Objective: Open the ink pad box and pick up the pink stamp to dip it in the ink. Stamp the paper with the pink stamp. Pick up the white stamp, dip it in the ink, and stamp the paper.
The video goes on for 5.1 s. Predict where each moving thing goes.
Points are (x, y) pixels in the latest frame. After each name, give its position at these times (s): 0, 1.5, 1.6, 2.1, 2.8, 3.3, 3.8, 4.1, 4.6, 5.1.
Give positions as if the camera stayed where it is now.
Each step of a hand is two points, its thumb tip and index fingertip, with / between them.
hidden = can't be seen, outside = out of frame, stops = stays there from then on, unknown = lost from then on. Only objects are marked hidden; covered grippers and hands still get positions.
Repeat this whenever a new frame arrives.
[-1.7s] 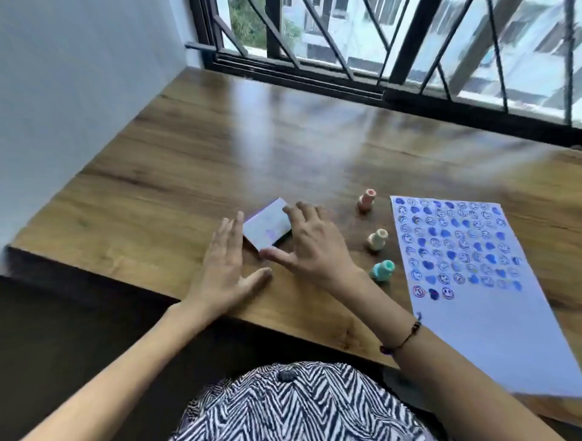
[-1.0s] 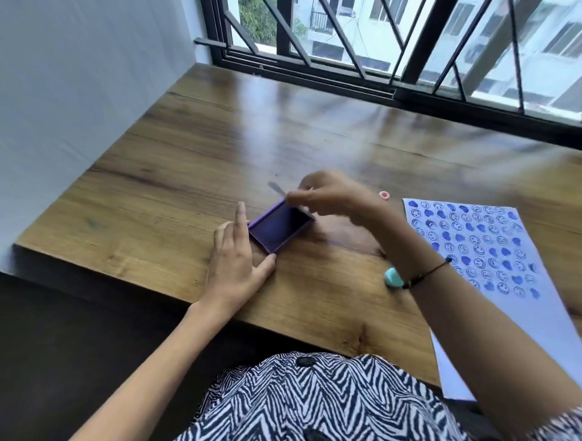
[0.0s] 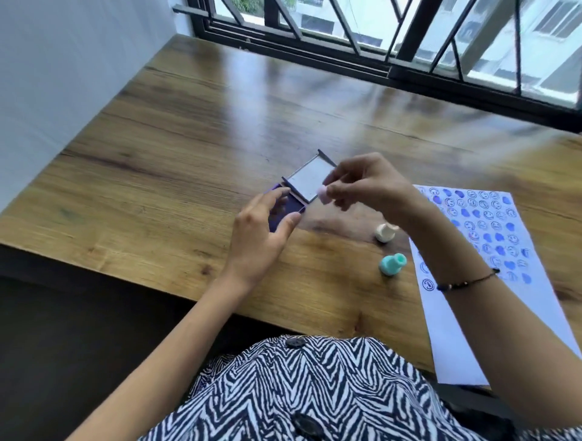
pink stamp: (331, 191) hidden hidden (498, 292) (476, 285) (480, 281) (501, 294) (486, 282) (389, 200) (394, 202)
white stamp: (386, 232) (386, 232) (386, 232) (386, 232) (386, 232) (386, 232) (386, 232) (386, 232) (386, 232) (354, 213)
pink stamp cap: (324, 195) (229, 216) (244, 215) (471, 334) (466, 335) (462, 335) (466, 284) (460, 275) (433, 249) (412, 227)
white stamp cap: (381, 236) (381, 236) (381, 236) (381, 236) (381, 236) (381, 236) (381, 236) (381, 236) (381, 236) (342, 211)
left hand: (297, 211)/(292, 185) (235, 219)/(234, 211) (252, 218)/(251, 210) (478, 333)/(464, 325) (474, 334)/(462, 325) (482, 332)/(457, 320) (482, 298)/(487, 293) (475, 282)/(476, 281) (375, 215)/(374, 201) (351, 221)/(353, 211)
right hand: (326, 195)/(328, 190) (245, 210)/(247, 208) (261, 197)/(262, 196) (491, 290)/(492, 286) (483, 282)/(482, 276) (492, 279)/(487, 275) (499, 286)/(507, 286) (485, 270)/(487, 274) (397, 193)/(392, 183) (367, 212)/(364, 209)

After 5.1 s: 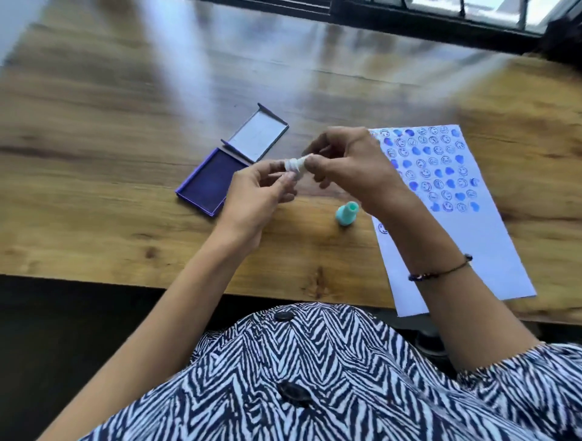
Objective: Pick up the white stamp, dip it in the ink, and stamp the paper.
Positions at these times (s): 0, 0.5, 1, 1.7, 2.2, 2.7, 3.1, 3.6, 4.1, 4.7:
white stamp: (301, 165) (219, 167) (338, 201) (481, 242) (441, 216) (484, 217) (461, 227) (432, 248) (413, 223) (325, 174)
pink stamp cap: (360, 170) (339, 153) stops
white stamp cap: (289, 166) (171, 181) (137, 177) (458, 271) (434, 260) (432, 253) (435, 222) (414, 244) (394, 219) (179, 219)
left hand: (295, 173)/(297, 162) (170, 182)/(176, 186) (136, 173)/(144, 183) (472, 275)/(465, 267) (451, 253)/(434, 245) (453, 252)/(439, 241) (446, 229)/(452, 227) (428, 249)/(423, 248) (406, 226)/(409, 223) (168, 220)/(177, 221)
right hand: (311, 160)/(308, 159) (218, 161)/(208, 165) (188, 188)/(184, 191) (481, 242)/(481, 238) (452, 213)/(449, 207) (478, 213)/(484, 209) (459, 220)/(469, 217) (426, 244)/(433, 241) (415, 217)/(417, 212) (194, 182)/(192, 180)

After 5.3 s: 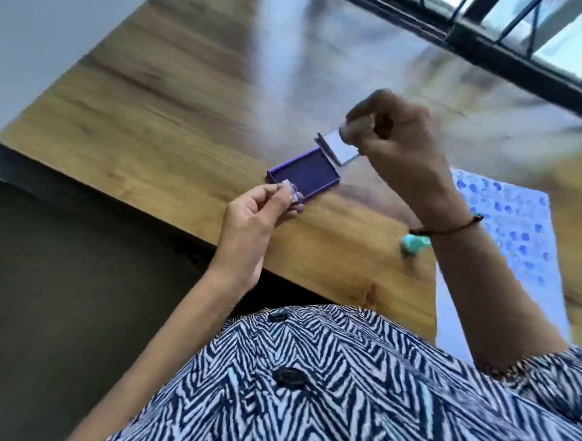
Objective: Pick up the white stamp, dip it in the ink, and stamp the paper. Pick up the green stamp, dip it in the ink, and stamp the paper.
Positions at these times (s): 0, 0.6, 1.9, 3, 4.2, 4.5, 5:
white stamp: (355, 130) (532, 285) (525, 289) (497, 230) (438, 200) stops
green stamp: (415, 243) (415, 243) (415, 243) (415, 243) (323, 155) (323, 162) (371, 161)
white stamp cap: (293, 191) (503, 336) hidden (477, 223) (428, 205) stops
green stamp cap: (407, 245) (407, 245) (407, 245) (407, 245) (274, 183) (286, 183) (343, 182)
left hand: (290, 187)/(300, 188) (527, 336)/(504, 323) (516, 328)/(499, 319) (501, 230)/(479, 231) (271, 174)/(279, 180) (285, 174)/(291, 181) (348, 180)/(354, 177)
right hand: (356, 127)/(346, 125) (539, 288)/(538, 281) (543, 289)/(537, 282) (509, 223)/(511, 222) (334, 152)/(323, 146) (332, 154)/(321, 148) (372, 168)/(369, 155)

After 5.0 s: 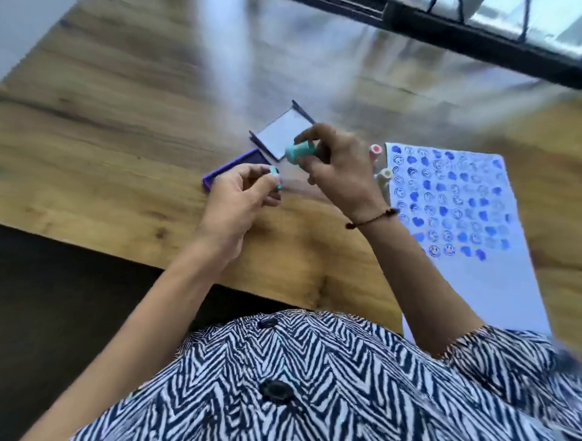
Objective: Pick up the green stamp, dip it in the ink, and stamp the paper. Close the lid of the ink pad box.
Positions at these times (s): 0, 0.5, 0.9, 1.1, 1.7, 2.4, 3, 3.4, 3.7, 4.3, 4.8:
white ink pad lid: (285, 133) (285, 133) (285, 133) (285, 133) (285, 133) (285, 133) (285, 133) (285, 133) (285, 133) (296, 98) (245, 147)
green stamp: (301, 152) (530, 263) (508, 254) (505, 254) (495, 251) (557, 284) (479, 280) (399, 233) (371, 212) (368, 214) (365, 217)
green stamp cap: (276, 177) (482, 296) (466, 299) (466, 299) (467, 298) (469, 295) (462, 273) (386, 228) (367, 214) (363, 218) (359, 221)
left hand: (277, 174)/(280, 171) (485, 297)/(484, 290) (468, 300)/(468, 288) (468, 299)/(466, 289) (470, 296)/(464, 286) (472, 297)/(471, 289) (460, 272)/(468, 274) (388, 229)/(393, 223) (337, 172)/(334, 157) (303, 115)/(276, 78) (213, 138)/(200, 109)
right hand: (303, 158)/(297, 146) (526, 261)/(526, 255) (513, 253)/(504, 244) (508, 251)/(500, 242) (505, 254)/(495, 248) (543, 281)/(557, 276) (470, 272)/(481, 269) (393, 228)/(396, 224) (376, 207)/(377, 177) (318, 115)/(312, 136) (230, 163)/(249, 142)

